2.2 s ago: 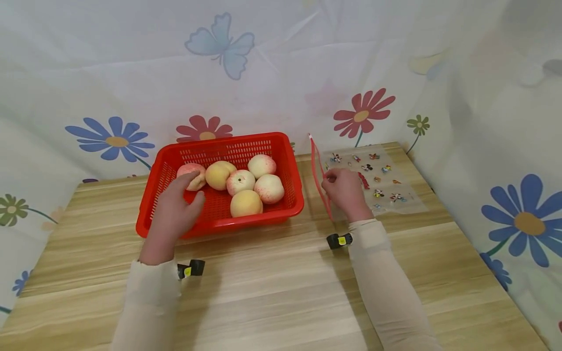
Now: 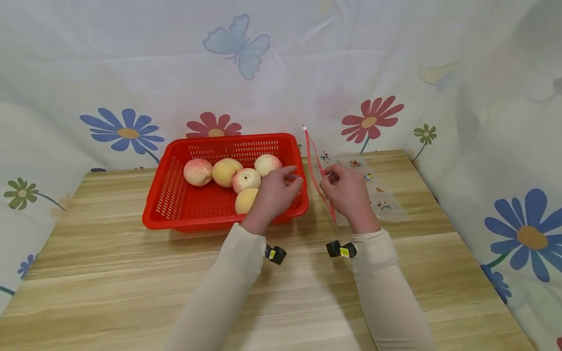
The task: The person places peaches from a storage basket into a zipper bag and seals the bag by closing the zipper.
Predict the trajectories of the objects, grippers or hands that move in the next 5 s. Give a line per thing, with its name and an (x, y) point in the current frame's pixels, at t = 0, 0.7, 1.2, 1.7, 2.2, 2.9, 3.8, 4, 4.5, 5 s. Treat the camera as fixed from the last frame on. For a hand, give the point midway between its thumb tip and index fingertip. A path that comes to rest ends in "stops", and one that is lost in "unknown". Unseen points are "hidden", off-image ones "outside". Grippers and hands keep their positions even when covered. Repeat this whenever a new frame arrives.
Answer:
clear zipper bag with red zip: (358, 183) (353, 185) (352, 184) (331, 184) (346, 176) (351, 177) (357, 172) (354, 174) (343, 175) (339, 180)
left hand: (295, 174) (305, 167) (309, 169) (303, 167) (299, 165) (292, 166) (292, 169) (292, 169) (296, 170) (295, 173)
right hand: (316, 177) (313, 177) (307, 174) (324, 165) (355, 157) (358, 154) (366, 151) (362, 154) (350, 156) (341, 161)

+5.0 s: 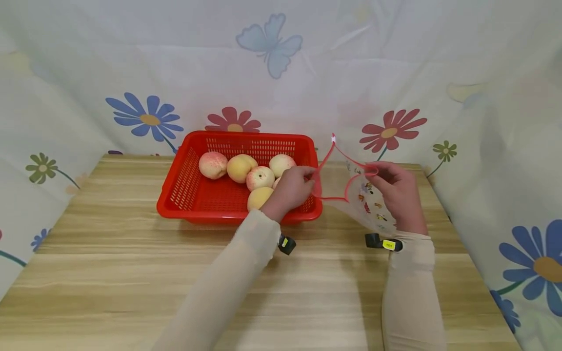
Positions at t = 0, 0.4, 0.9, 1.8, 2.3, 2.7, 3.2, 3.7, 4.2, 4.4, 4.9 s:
yellow peach: (258, 199) (258, 199) (262, 198) (268, 197) (268, 197) (269, 195) (278, 188) (289, 179) (307, 176) (314, 176) (325, 180)
left hand: (311, 176) (306, 175) (290, 177) (270, 196) (270, 198) (269, 195) (278, 185) (287, 175) (304, 171) (312, 173) (324, 177)

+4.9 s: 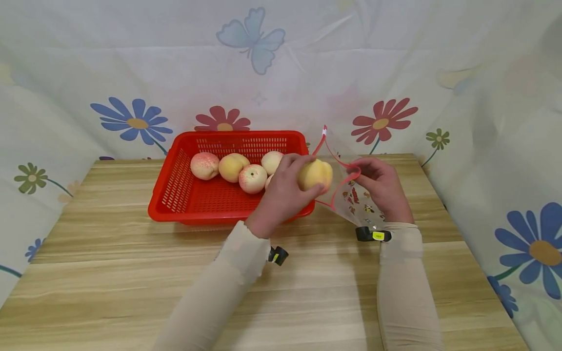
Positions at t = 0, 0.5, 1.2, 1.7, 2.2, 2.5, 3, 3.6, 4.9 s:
clear zipper bag with red zip: (346, 182) (349, 184) (348, 184) (356, 177) (362, 169) (352, 180) (341, 178) stops
yellow peach: (315, 176) (330, 177) (345, 192) (346, 186) (366, 195) (368, 203) (367, 203) stops
pale pink-white peach: (270, 183) (270, 183) (270, 183) (270, 183) (270, 183) (270, 183) (270, 183) (270, 183) (287, 186)
left hand: (314, 173) (317, 174) (311, 183) (316, 172) (322, 166) (313, 173) (306, 173) (297, 174) (286, 183)
right hand: (343, 169) (344, 168) (354, 160) (366, 147) (377, 140) (360, 152) (346, 153) stops

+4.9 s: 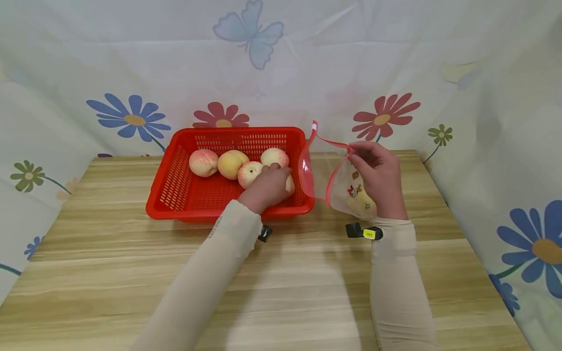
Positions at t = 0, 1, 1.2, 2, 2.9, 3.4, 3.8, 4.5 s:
pale pink-white peach: (284, 185) (286, 190) (286, 189) (287, 176) (303, 162) (315, 163) (316, 165) (349, 185)
left hand: (285, 181) (283, 189) (282, 187) (282, 178) (297, 165) (307, 165) stops

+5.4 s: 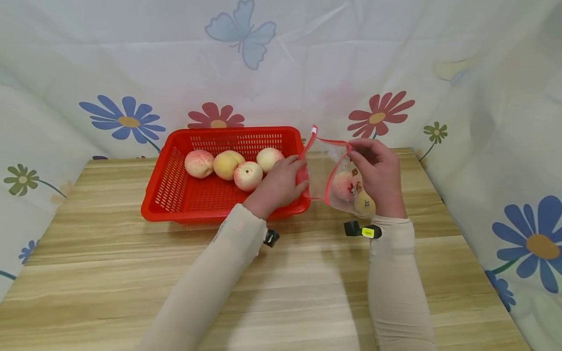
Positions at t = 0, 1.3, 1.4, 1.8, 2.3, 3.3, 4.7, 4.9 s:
yellow peach: (364, 203) (367, 215) (367, 213) (363, 212) stops
left hand: (301, 172) (304, 162) (303, 162) (299, 163) (296, 163) (262, 151) (255, 163) (257, 165)
right hand: (343, 147) (371, 137) (361, 139) (344, 144) (339, 145) stops

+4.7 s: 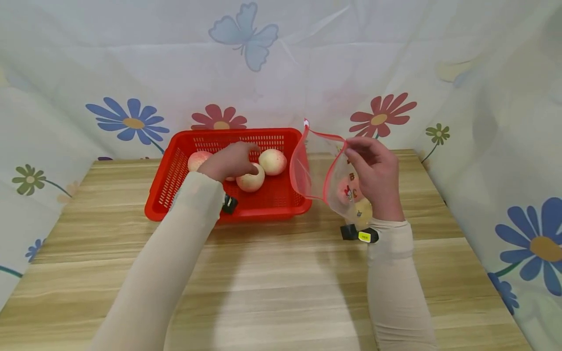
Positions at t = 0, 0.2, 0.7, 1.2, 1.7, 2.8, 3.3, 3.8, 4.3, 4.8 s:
pale pink-white peach: (250, 177) (250, 177) (250, 177) (251, 177) (251, 177) (255, 172) (257, 168) (260, 165) (265, 162) (270, 159)
left hand: (257, 164) (259, 166) (260, 172) (261, 176) (261, 176) (265, 169) (265, 167) (266, 163) (266, 163) (269, 160)

